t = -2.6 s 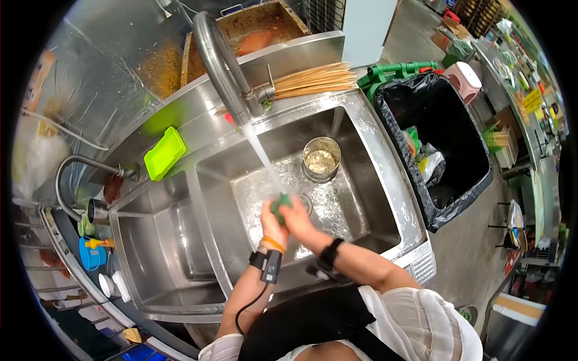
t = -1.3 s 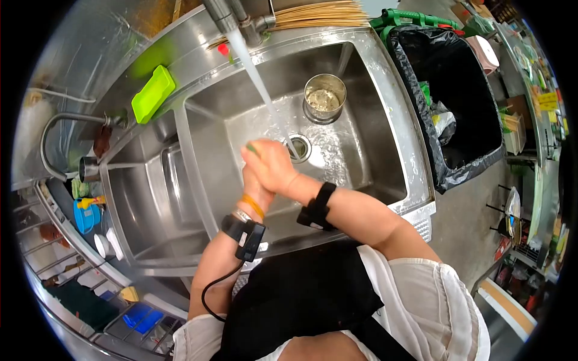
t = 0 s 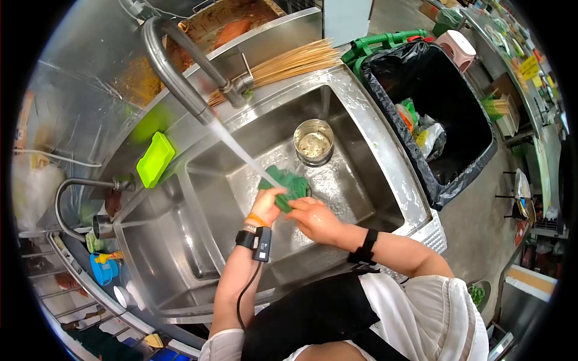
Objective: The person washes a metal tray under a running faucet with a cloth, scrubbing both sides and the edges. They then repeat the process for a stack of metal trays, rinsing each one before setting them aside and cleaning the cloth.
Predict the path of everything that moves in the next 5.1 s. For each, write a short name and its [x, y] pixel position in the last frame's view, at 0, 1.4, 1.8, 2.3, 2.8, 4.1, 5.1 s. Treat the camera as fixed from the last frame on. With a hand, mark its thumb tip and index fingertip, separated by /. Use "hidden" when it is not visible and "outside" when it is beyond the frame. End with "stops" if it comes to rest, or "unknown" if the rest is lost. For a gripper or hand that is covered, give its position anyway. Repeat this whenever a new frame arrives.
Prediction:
green cloth: [286, 187] [283, 220] [261, 221] [286, 207] [304, 213] [273, 205] [285, 191]
left hand: [281, 186]/[283, 176] [269, 203]/[278, 203] [236, 216]/[248, 205] [283, 207]/[286, 204] [300, 212]/[300, 209] [264, 190]/[278, 190] [270, 194]/[271, 191]
right hand: [300, 220]/[290, 216] [283, 194]/[282, 201] [282, 219]/[275, 201] [290, 241]/[284, 234] [307, 240]/[302, 235] [274, 207]/[277, 205] [294, 183]/[293, 173]

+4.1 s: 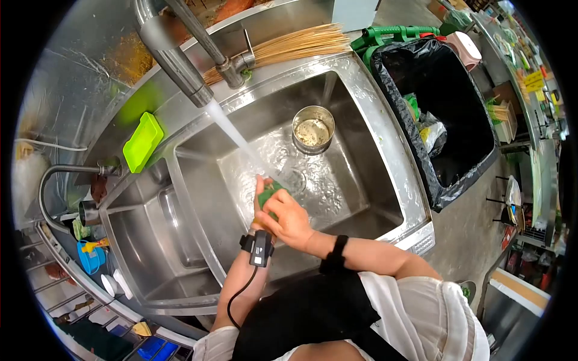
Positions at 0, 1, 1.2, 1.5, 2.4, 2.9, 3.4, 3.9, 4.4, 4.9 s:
green cloth: [269, 196] [281, 180] [283, 164] [271, 172] [282, 222] [312, 254] [284, 225] [248, 241] [273, 40] [272, 70]
left hand: [259, 180]/[274, 180] [264, 183]/[265, 179] [259, 181]/[270, 186] [282, 175]/[285, 170] [290, 249]/[279, 225] [285, 245]/[293, 234] [290, 232]/[287, 223] [262, 258]/[261, 239] [238, 272]/[235, 263] [212, 267]/[206, 259]
right hand: [270, 199]/[274, 197] [290, 173]/[290, 161] [276, 180]/[271, 169] [302, 199]/[293, 188] [283, 221]/[279, 217] [292, 264]/[291, 258] [284, 230]/[284, 222] [253, 229]/[247, 230] [258, 47]/[261, 38] [261, 71]/[261, 63]

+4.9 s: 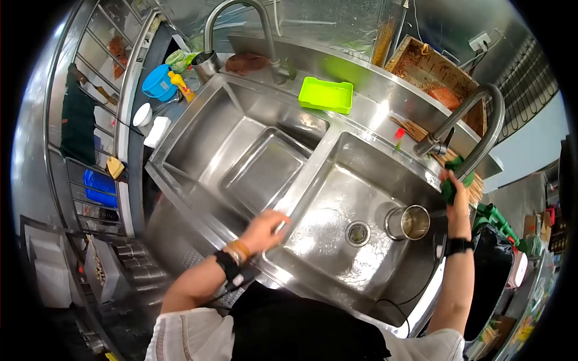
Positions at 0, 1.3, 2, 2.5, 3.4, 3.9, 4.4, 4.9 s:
green cloth: [453, 180] [339, 315] [340, 315] [340, 316] hidden hidden [339, 314] [340, 316]
stack of metal trays: [266, 171] [254, 209] [178, 171] [217, 222] hidden hidden [241, 317] [236, 314]
left hand: [280, 226]/[283, 217] [227, 151]/[234, 140] [126, 125]/[119, 121] [143, 143]/[129, 144] unknown
right hand: [452, 175]/[452, 169] [335, 315]/[339, 322] [332, 314]/[345, 319] [332, 315]/[344, 322] unknown

